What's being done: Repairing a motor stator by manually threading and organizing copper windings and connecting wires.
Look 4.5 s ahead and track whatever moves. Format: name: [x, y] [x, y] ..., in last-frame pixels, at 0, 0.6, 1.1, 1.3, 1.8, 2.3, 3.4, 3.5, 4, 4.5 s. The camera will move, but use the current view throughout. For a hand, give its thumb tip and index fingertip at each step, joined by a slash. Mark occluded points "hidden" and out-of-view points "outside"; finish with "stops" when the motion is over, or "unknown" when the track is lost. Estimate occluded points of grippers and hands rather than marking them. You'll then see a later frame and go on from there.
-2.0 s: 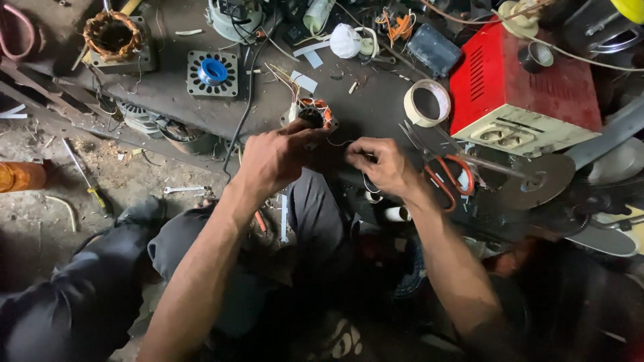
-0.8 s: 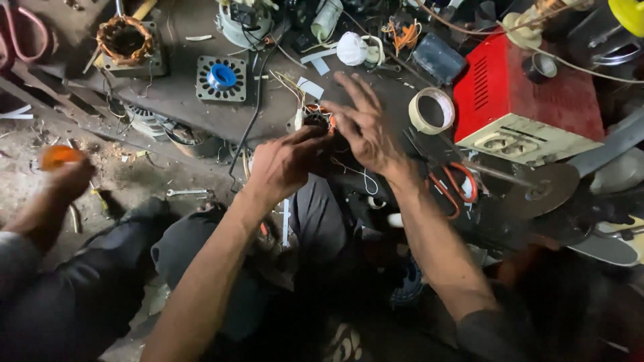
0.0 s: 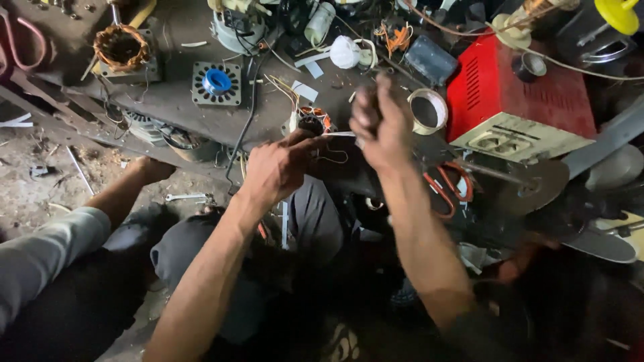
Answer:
white lacing thread: [340, 135] [338, 150] [336, 114] [330, 111] [338, 149] [335, 157] [343, 156] [342, 156] [336, 148] [332, 157]
left hand: [297, 160]/[323, 143] [302, 167]/[324, 148] [299, 160]/[330, 138] [298, 164]/[324, 138] [319, 157]/[320, 146] [317, 154]/[323, 149] [299, 157]/[321, 143] [300, 156]/[331, 132] [304, 164]/[308, 156] [300, 168]/[325, 138]
right hand: [384, 81]/[376, 80] [349, 171]/[355, 161] [342, 73]/[341, 84] [334, 71]/[331, 85] [351, 165]/[341, 165] [342, 183]/[336, 183] [351, 158]/[351, 162] [349, 155]/[349, 159] [341, 148]/[335, 149] [322, 106]/[323, 103]

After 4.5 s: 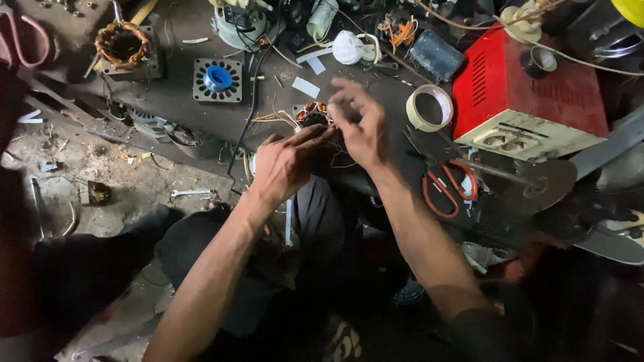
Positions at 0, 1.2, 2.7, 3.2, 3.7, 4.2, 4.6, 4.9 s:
small stator with copper windings: [315, 121] [312, 123] [322, 132] [314, 130] [308, 142] [319, 132] [323, 130] [329, 131]
white lacing thread: [338, 159] [343, 137] [334, 172] [362, 156] [329, 163] [338, 176] [345, 174] [338, 161]
left hand: [306, 169]/[331, 140] [304, 159]/[333, 137] [313, 165]/[330, 143] [309, 174]/[314, 159] [321, 173]/[318, 163] [309, 158]/[339, 142] [314, 161]/[342, 142] [317, 162]/[345, 142]
right hand: [329, 108]/[330, 105] [351, 139]/[358, 135] [328, 211]/[324, 207] [380, 174]/[383, 163] [330, 167]/[332, 165] [351, 168]/[351, 168] [365, 163]/[362, 165] [354, 161]/[351, 158]

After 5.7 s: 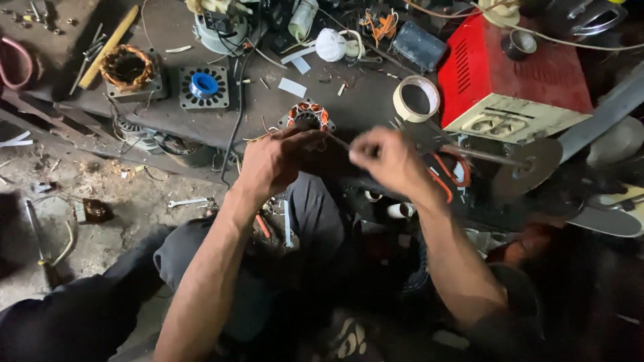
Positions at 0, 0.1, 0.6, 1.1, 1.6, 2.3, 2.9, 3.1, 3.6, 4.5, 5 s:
white lacing thread: [339, 142] [340, 149] [325, 109] [326, 154] [326, 162] [321, 155] [336, 156] [332, 155] [329, 154] hidden hidden
left hand: [301, 163]/[317, 140] [300, 161]/[319, 138] [297, 156]/[317, 128] [299, 160]/[301, 131] [303, 171]/[315, 141] [313, 159]/[313, 151] [299, 164]/[307, 147] [300, 164]/[309, 146] [299, 162]/[306, 147] [291, 152]/[297, 136] unknown
right hand: [348, 152]/[354, 150] [355, 164]/[358, 167] [328, 63]/[328, 72] [338, 172]/[335, 170] [330, 187]/[326, 186] [325, 153]/[326, 142] [346, 160]/[344, 160] [347, 162]/[345, 165] [341, 152]/[335, 151] unknown

